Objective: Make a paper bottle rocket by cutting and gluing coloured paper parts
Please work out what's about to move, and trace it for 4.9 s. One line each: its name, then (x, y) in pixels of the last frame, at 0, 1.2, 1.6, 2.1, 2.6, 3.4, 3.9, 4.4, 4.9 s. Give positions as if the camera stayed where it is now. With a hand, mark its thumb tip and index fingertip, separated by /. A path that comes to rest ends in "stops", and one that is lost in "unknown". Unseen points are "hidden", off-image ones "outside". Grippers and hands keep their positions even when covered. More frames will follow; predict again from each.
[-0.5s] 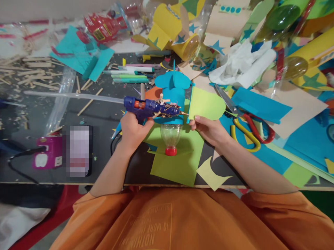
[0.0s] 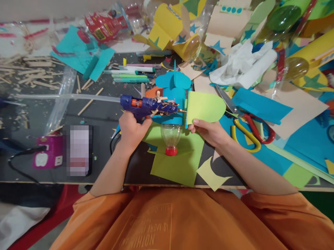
dark blue hot glue gun: (142, 107) (133, 102) (131, 102) (106, 87) (102, 99) stops
light green rounded paper wing: (205, 108) (201, 112) (200, 113) (198, 115) (207, 109) (213, 105) (213, 104) (210, 104) (209, 105)
left hand: (146, 117)/(140, 115) (137, 113)/(129, 105) (136, 112)/(127, 103) (122, 104)/(108, 94) (116, 103)/(98, 106) (167, 118)/(172, 102) (170, 124)/(172, 107) stops
right hand: (191, 122)/(193, 125) (189, 128)/(190, 131) (188, 129)/(189, 132) (188, 132)/(190, 135) (198, 122)/(204, 130) (197, 119)/(200, 125) (198, 119)/(200, 124) (195, 119)/(196, 124) (193, 119)/(196, 124)

